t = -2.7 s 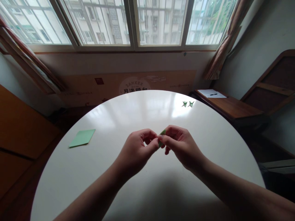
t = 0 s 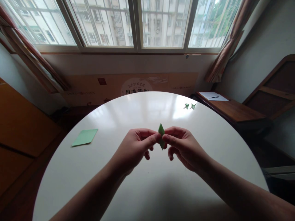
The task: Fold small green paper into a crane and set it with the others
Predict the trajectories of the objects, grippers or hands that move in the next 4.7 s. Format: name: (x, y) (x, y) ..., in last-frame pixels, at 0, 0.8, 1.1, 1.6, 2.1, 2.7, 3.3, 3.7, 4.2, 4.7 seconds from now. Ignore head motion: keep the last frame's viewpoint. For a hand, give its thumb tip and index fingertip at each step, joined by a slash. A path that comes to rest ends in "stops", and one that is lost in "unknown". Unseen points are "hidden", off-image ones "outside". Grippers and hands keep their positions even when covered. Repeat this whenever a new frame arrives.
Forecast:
left hand: (165, 139)/(164, 143) (164, 141)/(163, 140) (163, 139)/(163, 139) (162, 139)/(164, 143) (161, 137)/(164, 142) (165, 137)/(162, 142) (164, 136)/(162, 139) (159, 131)/(160, 135) (163, 135)/(161, 134) (163, 136)/(162, 132)
right hand: (162, 138)/(161, 137) (162, 139)/(159, 137) (162, 141)/(157, 133) (162, 140)/(160, 137) (163, 137)/(159, 134) (162, 140)/(157, 133) (160, 142)/(157, 133) (162, 137)/(157, 129) (160, 139)/(156, 132) (160, 140)/(160, 138)

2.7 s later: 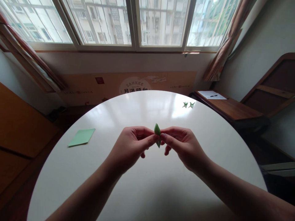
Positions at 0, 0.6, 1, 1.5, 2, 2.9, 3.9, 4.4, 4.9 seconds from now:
left hand: (162, 137)/(159, 141) (161, 135)/(159, 139) (156, 130)/(157, 134) (161, 135)/(159, 133) (160, 136)/(159, 131) (160, 136)/(160, 137) (154, 132)/(154, 137) (157, 137)/(157, 140) (158, 137)/(157, 141)
right hand: (159, 139)/(154, 133) (157, 142)/(154, 132) (159, 136)/(155, 128) (157, 139)/(154, 131) (157, 139)/(158, 138) (158, 138)/(159, 141) (158, 136)/(158, 138) (159, 141)/(160, 142) (158, 139)/(159, 141)

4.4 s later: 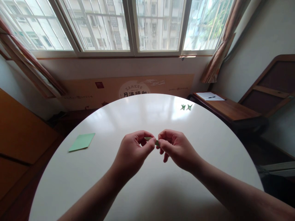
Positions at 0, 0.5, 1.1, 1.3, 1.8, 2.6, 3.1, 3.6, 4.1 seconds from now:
green folded paper crane: (153, 141) (150, 140) (152, 142) (153, 138) (151, 137) (143, 134) (150, 138) (152, 141) (153, 140)
left hand: (155, 140)/(155, 144) (156, 140)/(155, 144) (156, 138)/(153, 145) (151, 129)/(152, 135) (154, 137)/(154, 143) (147, 132)/(146, 138) (156, 141)/(154, 145) (152, 136)/(152, 141) (154, 137)/(153, 143)
right hand: (158, 144)/(158, 145) (156, 143)/(157, 144) (154, 142)/(156, 146) (155, 138)/(155, 144) (153, 138)/(154, 144) (156, 135)/(156, 139) (153, 142)/(155, 145) (156, 143)/(156, 145) (153, 142)/(154, 142)

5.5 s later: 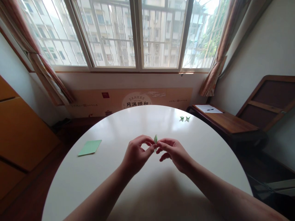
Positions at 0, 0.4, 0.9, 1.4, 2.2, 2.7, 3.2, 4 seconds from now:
right hand: (157, 143)/(154, 146) (157, 144)/(153, 145) (159, 141)/(154, 145) (160, 141)/(154, 145) (159, 145)/(156, 145) (158, 146)/(158, 140) (159, 147)/(159, 146) (159, 146)/(158, 146)

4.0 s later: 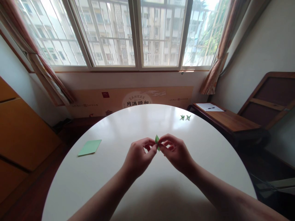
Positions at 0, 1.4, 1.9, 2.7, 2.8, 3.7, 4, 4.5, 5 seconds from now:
green folded paper crane: (158, 143) (157, 144) (157, 144) (157, 145) (156, 145) (158, 148) (157, 149) (157, 153) (158, 155)
right hand: (159, 146)/(158, 146) (156, 149)/(157, 145) (156, 148)/(157, 147) (156, 145)/(155, 145) (156, 145)/(155, 146) (155, 149)/(156, 150) (155, 150)/(155, 152) (153, 153)/(154, 155) (153, 154)/(155, 157)

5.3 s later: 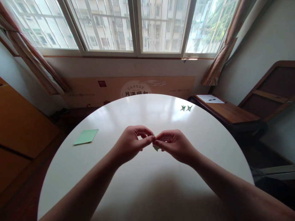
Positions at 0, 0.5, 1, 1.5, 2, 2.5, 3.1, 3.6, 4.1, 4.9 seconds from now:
green folded paper crane: (156, 144) (156, 145) (157, 145) (159, 135) (158, 134) (159, 133) (157, 136) (155, 133) (154, 133) (157, 134)
left hand: (155, 138)/(154, 141) (149, 125)/(147, 130) (156, 137)/(155, 140) (156, 131)/(154, 135) (161, 136)/(158, 143) (157, 135)/(156, 134) (155, 138)/(157, 141) (157, 133)/(155, 134) (157, 130)/(156, 133) (160, 134)/(156, 133)
right hand: (151, 145)/(153, 146) (153, 144)/(155, 148) (153, 145)/(155, 148) (158, 131)/(157, 136) (158, 132)/(158, 138) (159, 131)/(159, 134) (158, 134)/(158, 137) (156, 133)/(155, 136) (154, 136)/(154, 133) (157, 136)/(158, 135)

